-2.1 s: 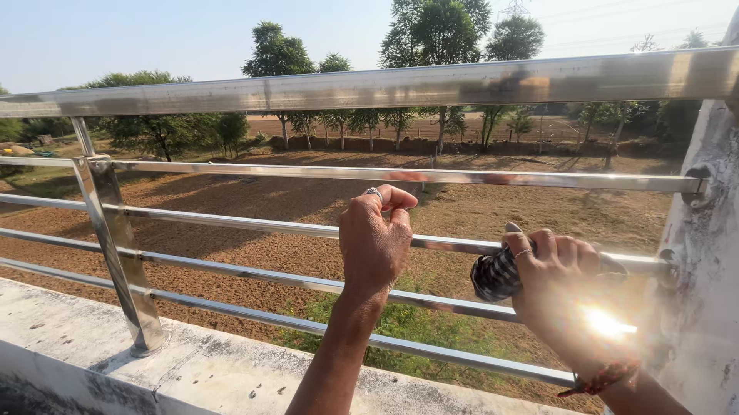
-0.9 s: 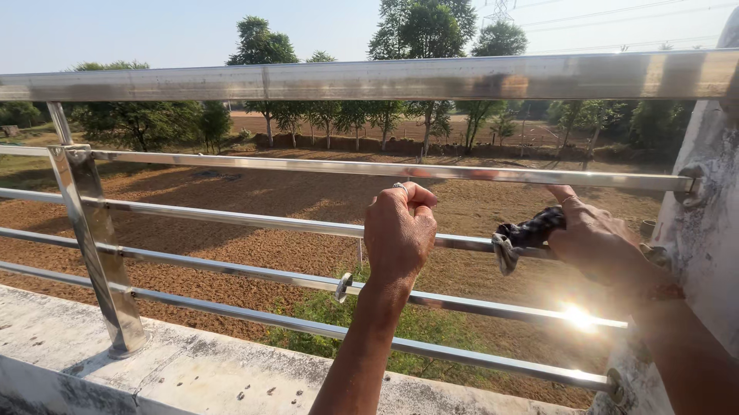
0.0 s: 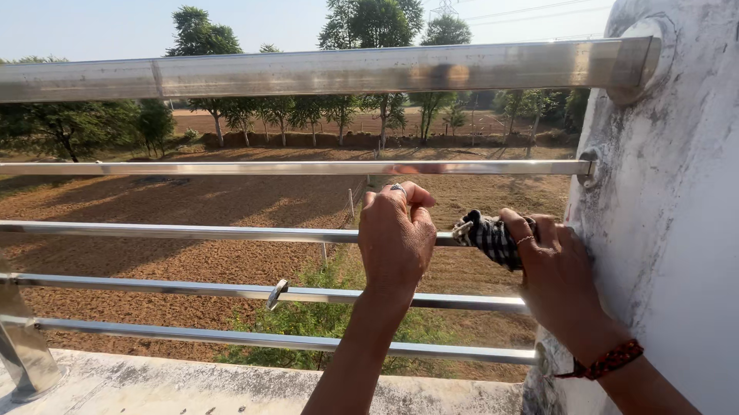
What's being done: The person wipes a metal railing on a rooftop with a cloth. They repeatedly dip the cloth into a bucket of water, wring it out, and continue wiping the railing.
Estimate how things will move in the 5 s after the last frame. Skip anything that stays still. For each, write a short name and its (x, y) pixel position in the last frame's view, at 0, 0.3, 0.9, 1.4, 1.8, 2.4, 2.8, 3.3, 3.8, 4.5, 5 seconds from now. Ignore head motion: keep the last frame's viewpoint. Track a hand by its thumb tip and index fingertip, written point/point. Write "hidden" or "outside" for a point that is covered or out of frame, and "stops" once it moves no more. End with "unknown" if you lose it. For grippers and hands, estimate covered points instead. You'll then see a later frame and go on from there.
black and white checkered cloth: (494, 239) (523, 249) (505, 259) (417, 266) (400, 214) (146, 204) (192, 215) (254, 229) (179, 226) (202, 214) (54, 219)
left hand: (420, 205)/(428, 204) (477, 202)/(485, 200) (468, 206)/(478, 205) (394, 186)/(407, 184) (342, 195)/(350, 195) (129, 195)/(142, 189) (99, 200)/(112, 190) (139, 195)/(152, 186) (174, 191)/(179, 181) (183, 201)/(179, 190) (132, 187)/(127, 197)
right hand: (523, 263)/(501, 210) (515, 266)/(503, 216) (533, 234)/(523, 232) (421, 238)/(440, 220) (374, 236)/(367, 194) (144, 254)/(139, 242) (181, 251)/(149, 225) (237, 251)/(266, 224) (216, 203)/(214, 208) (233, 238)/(236, 218) (97, 245)/(89, 218)

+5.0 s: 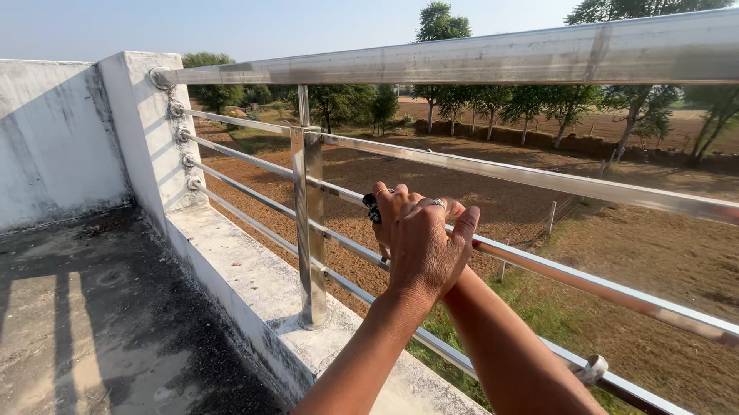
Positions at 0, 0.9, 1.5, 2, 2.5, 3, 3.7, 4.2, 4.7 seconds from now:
black and white checkered cloth: (373, 209) (365, 216) (360, 221) (388, 231) (420, 242) (314, 196) (579, 300) outside outside
left hand: (474, 207)/(455, 212) (393, 182)/(390, 192) (332, 166)/(332, 184) (329, 168)/(328, 185) (341, 155)/(338, 185) (370, 165)/(366, 185) (547, 231)/(530, 259) outside outside
right hand: (395, 240)/(395, 214) (376, 214)/(384, 207) (312, 205)/(323, 198) (336, 209)/(353, 193) (410, 233)/(431, 234) (345, 206)/(350, 196) (578, 299)/(573, 269) outside outside

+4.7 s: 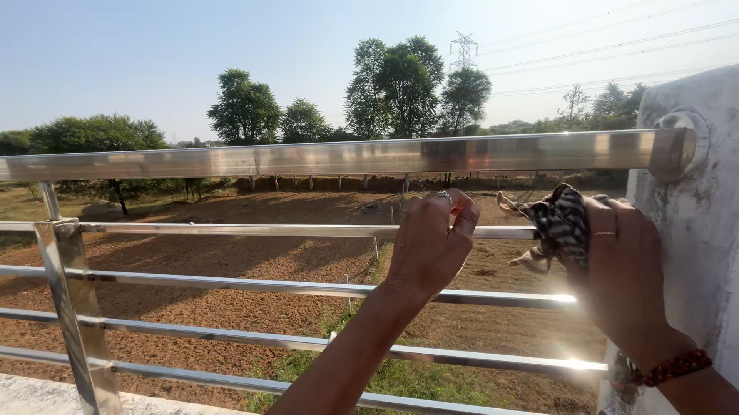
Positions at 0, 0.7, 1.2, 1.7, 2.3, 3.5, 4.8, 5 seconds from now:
black and white checkered cloth: (562, 226) (287, 259) (445, 243) (369, 241) (280, 225) hidden hidden (181, 274)
left hand: (475, 207)/(469, 213) (425, 194)/(416, 205) (404, 206)/(393, 229) (288, 209)/(287, 228) (196, 210)/(202, 209) (16, 170)/(34, 200) (66, 195)/(79, 226) (102, 210)/(105, 237)
right hand: (562, 249)/(588, 203) (292, 240)/(291, 223) (443, 251)/(448, 219) (374, 238)/(382, 212) (224, 253)/(239, 231) (50, 225)/(82, 234) (77, 248)/(88, 239) (144, 250)/(151, 238)

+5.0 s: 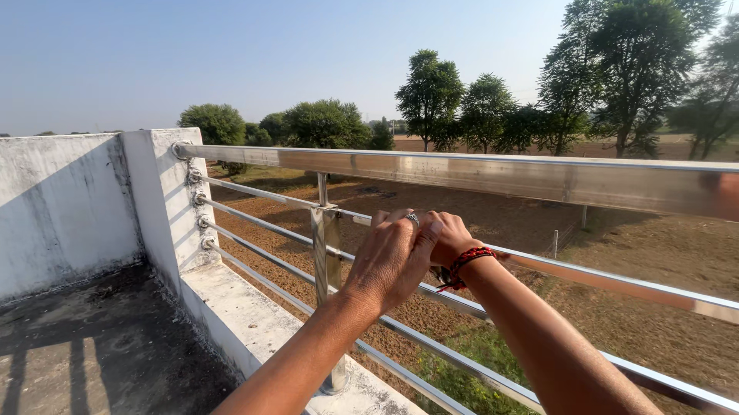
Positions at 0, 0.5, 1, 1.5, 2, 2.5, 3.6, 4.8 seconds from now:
black and white checkered cloth: (441, 273) (669, 319) (547, 266) outside outside outside (563, 197) outside
left hand: (435, 221)/(421, 241) (669, 262)/(634, 270) outside/(695, 248) outside outside outside outside outside
right hand: (415, 244)/(419, 233) (632, 281)/(637, 274) (577, 292)/(585, 258) outside outside unknown

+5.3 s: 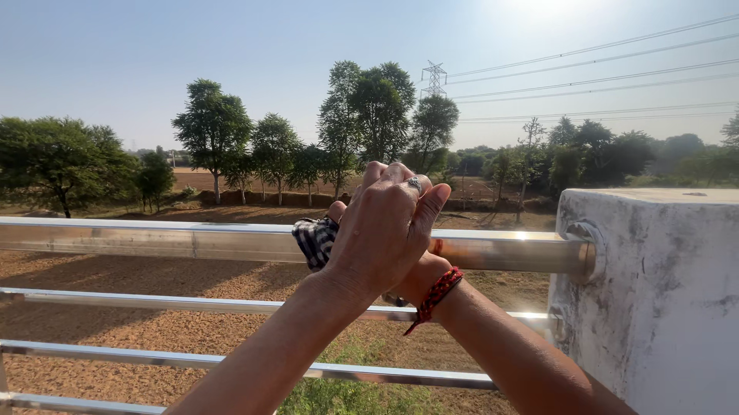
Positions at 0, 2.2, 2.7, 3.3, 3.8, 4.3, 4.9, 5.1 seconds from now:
black and white checkered cloth: (318, 242) (25, 251) (376, 251) (277, 271) (500, 266) (491, 254) (289, 233) (221, 248)
left hand: (447, 188)/(425, 194) (101, 161)/(109, 187) (200, 155)/(207, 188) (254, 166)/(254, 182) (383, 201)/(370, 220) (435, 195)/(417, 212) (391, 195)/(383, 201) (376, 183)/(369, 187)
right hand: (338, 241)/(341, 210) (130, 192)/(119, 179) (325, 221)/(363, 247) (217, 223)/(241, 226) (452, 228)/(486, 254) (464, 266)/(493, 225) (283, 267)/(258, 241) (207, 261)/(167, 225)

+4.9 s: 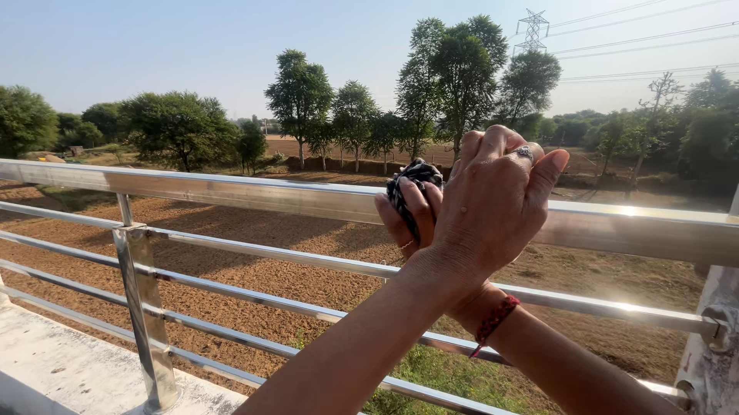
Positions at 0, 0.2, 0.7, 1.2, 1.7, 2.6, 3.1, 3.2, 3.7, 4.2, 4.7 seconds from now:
black and white checkered cloth: (413, 194) (342, 203) (427, 210) (529, 217) (426, 204) (347, 220) (545, 235) (493, 228) (497, 256) (688, 245) (656, 233)
left hand: (563, 156)/(533, 165) (540, 141)/(515, 148) (647, 166)/(596, 191) (501, 125)/(478, 155) (405, 107)/(394, 118) (387, 80)/(375, 113) (508, 67)/(465, 128) (529, 59)/(482, 122) (552, 111)/(508, 152) (679, 150)/(613, 195) (719, 137)/(652, 187)
right hand: (402, 228)/(384, 199) (328, 216)/(297, 177) (551, 223)/(561, 184) (538, 236)/(532, 185) (342, 201)/(347, 175) (308, 209)/(325, 188) (425, 179)/(433, 176) (393, 182)/(401, 176) (444, 250)/(444, 213) (716, 276)/(709, 218) (671, 255)/(655, 199)

